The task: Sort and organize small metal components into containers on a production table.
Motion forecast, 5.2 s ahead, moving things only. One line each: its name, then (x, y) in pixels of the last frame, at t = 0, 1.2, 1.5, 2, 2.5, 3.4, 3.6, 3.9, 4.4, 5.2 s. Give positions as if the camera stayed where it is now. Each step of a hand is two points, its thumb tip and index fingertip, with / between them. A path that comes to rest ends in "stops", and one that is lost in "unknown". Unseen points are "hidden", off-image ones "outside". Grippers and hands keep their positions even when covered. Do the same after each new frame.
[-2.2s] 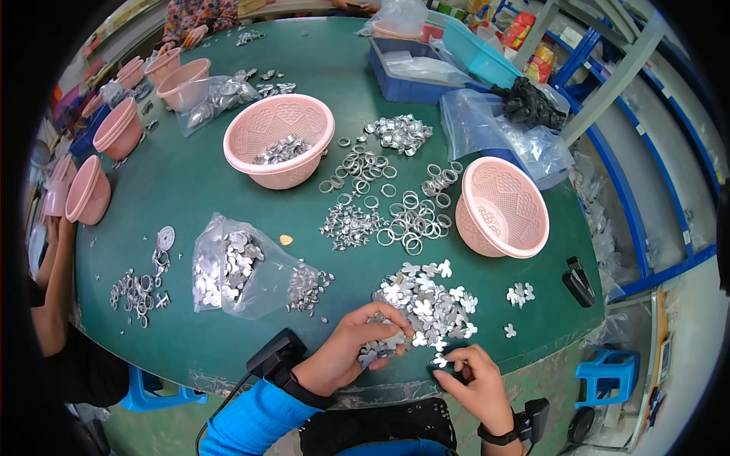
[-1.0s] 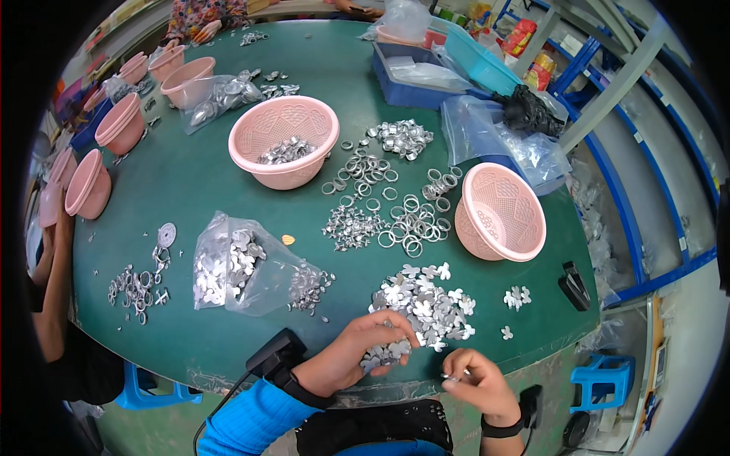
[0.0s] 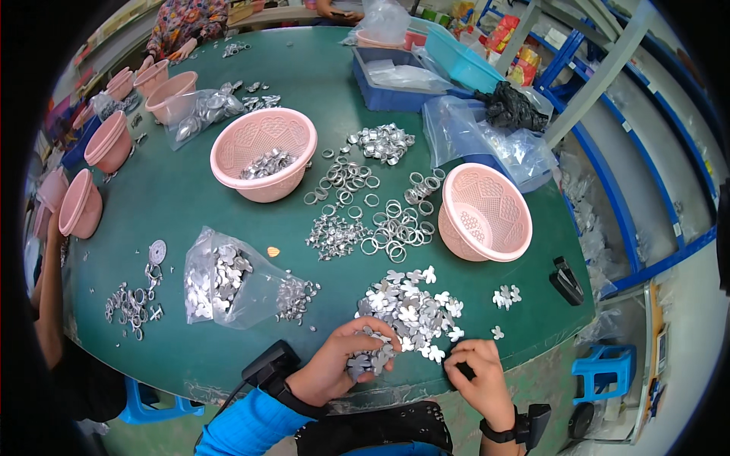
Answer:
large handful of metal flower pieces: (371, 355) (367, 348) (366, 350) (364, 345) hidden hidden (390, 346) (330, 295) hidden hidden
left hand: (379, 342)/(390, 335) (369, 331)/(379, 321) (372, 331)/(386, 325) (364, 314)/(385, 321) (395, 322)/(402, 320) (411, 370)/(411, 351) (320, 338)/(316, 343) (285, 298)/(286, 316) (278, 305)/(290, 311) (311, 377)/(318, 381)
right hand: (451, 366)/(454, 359) (433, 363)/(442, 349) (444, 367)/(451, 356) (391, 348)/(392, 335) (420, 326)/(391, 316) (401, 333)/(373, 335) (389, 316)/(375, 315) (333, 258)/(312, 259) (253, 227)/(243, 232) (457, 325)/(453, 316)

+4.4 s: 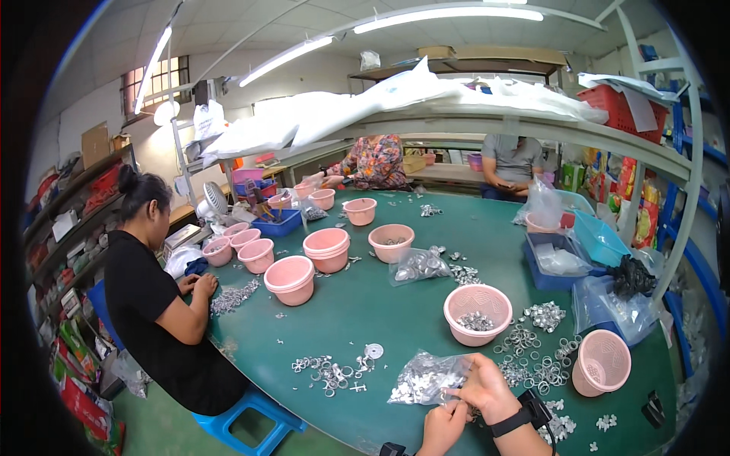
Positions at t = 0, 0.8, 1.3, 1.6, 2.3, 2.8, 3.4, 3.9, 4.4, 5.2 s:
left hand: (463, 404)/(465, 411) (463, 452)/outside outside outside outside outside outside outside outside outside
right hand: (466, 355)/(455, 356) (566, 435)/(565, 430) (533, 436)/(541, 421) (548, 440)/(551, 436) outside outside/(536, 455) outside outside outside/(537, 449) outside

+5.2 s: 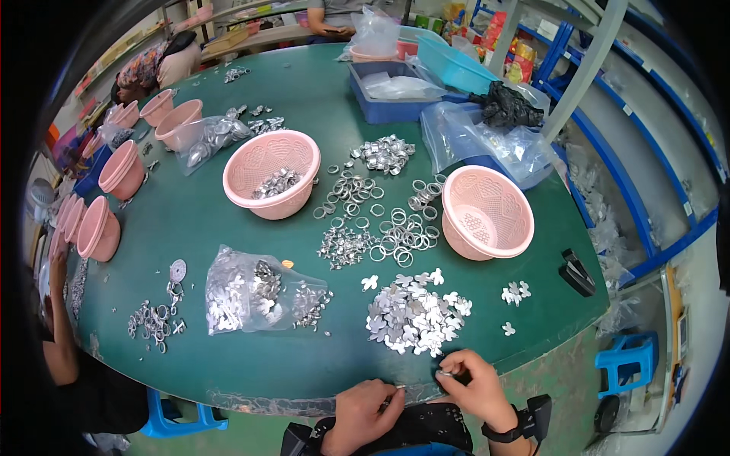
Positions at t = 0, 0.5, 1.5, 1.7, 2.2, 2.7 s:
small handful of metal flower pieces: hidden hidden hidden (464, 359) (462, 352) (459, 346)
right hand: (441, 379)/(446, 363) (428, 355)/(432, 338) (430, 364)/(433, 351) (442, 367)/(447, 361) (420, 358)/(424, 349) (437, 345)/(434, 342)

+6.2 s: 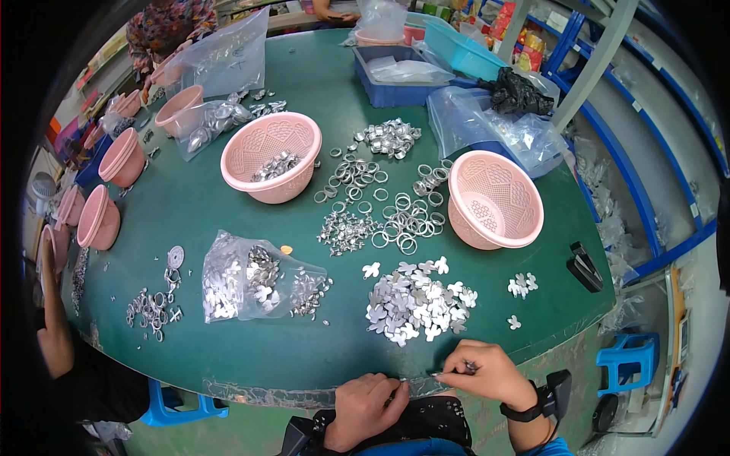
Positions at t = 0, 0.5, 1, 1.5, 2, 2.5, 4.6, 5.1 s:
small handful of metal flower pieces: (470, 368) (490, 337) (483, 353) (502, 361) (484, 340) (493, 345) (465, 349) (465, 358)
silver flower-shaped piece: hidden (461, 327) (446, 346) hidden hidden hidden hidden hidden
silver flower-shaped piece: hidden hidden hidden hidden (463, 331) (461, 352) hidden hidden
right hand: (443, 380)/(445, 367) (466, 333)/(473, 323) (459, 354)/(462, 345) (491, 364)/(485, 358) (461, 340)/(469, 324) (469, 355)/(476, 348) (445, 348)/(446, 335) (449, 363)/(455, 354)

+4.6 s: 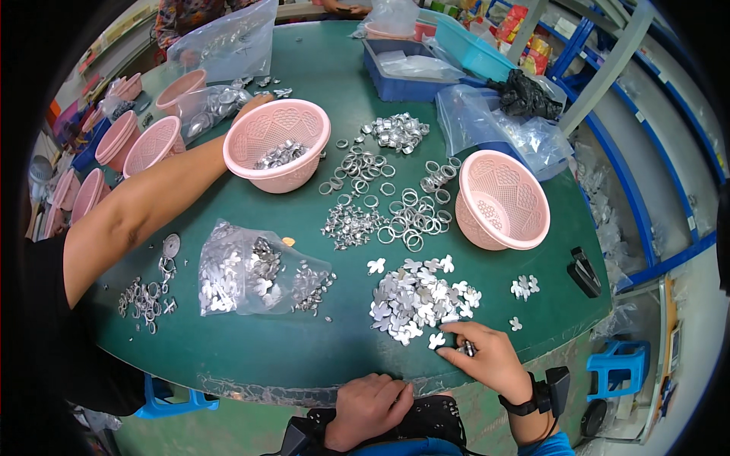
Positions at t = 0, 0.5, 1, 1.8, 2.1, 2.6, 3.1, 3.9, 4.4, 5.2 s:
small handful of metal flower pieces: (467, 349) (465, 358) (458, 358) (443, 367) (437, 370) hidden hidden hidden hidden hidden
silver flower-shaped piece: (436, 340) (438, 354) (435, 357) hidden hidden hidden hidden hidden hidden hidden
left hand: (408, 386)/(398, 391) (406, 387)/(398, 391) (405, 386)/(396, 390) (454, 408)/(455, 392) (406, 377)/(404, 355) (291, 316)/(287, 316) (384, 376)/(382, 355) (385, 361)/(393, 349) (374, 365)/(373, 357) (359, 362)/(359, 354)
right hand: (446, 348)/(447, 334) (450, 363)/(456, 354) (439, 364)/(447, 350) (445, 349)/(421, 356) (451, 340)/(427, 339) (265, 225)/(247, 231) (431, 313)/(425, 297) (432, 355)/(433, 335) (423, 375)/(421, 354) (433, 362)/(434, 352)

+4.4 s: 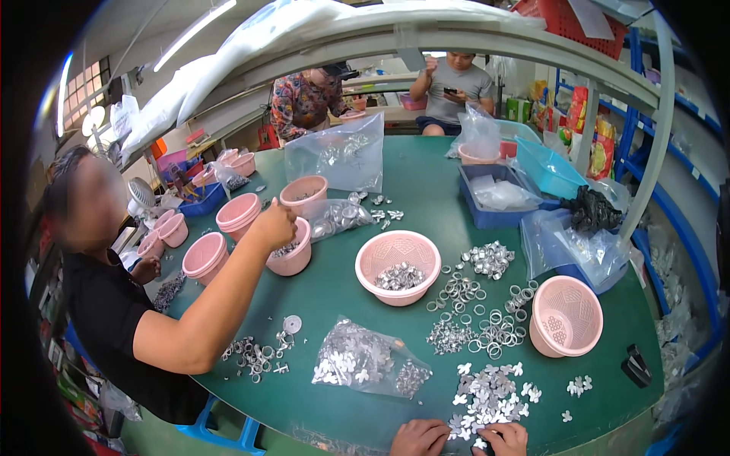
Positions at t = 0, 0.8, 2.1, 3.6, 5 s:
clear plastic bag of metal pieces: (364, 360) (364, 360) (364, 360) (393, 391) (441, 329)
left hand: (446, 438)/(447, 431) (436, 433)/(438, 427) (387, 406)/(383, 407) (368, 314)/(366, 306) (423, 267)/(421, 262)
right hand: (483, 449)/(486, 433) (493, 440)/(496, 432) (504, 434)/(506, 430) (465, 423)/(489, 382) (516, 437)/(530, 414)

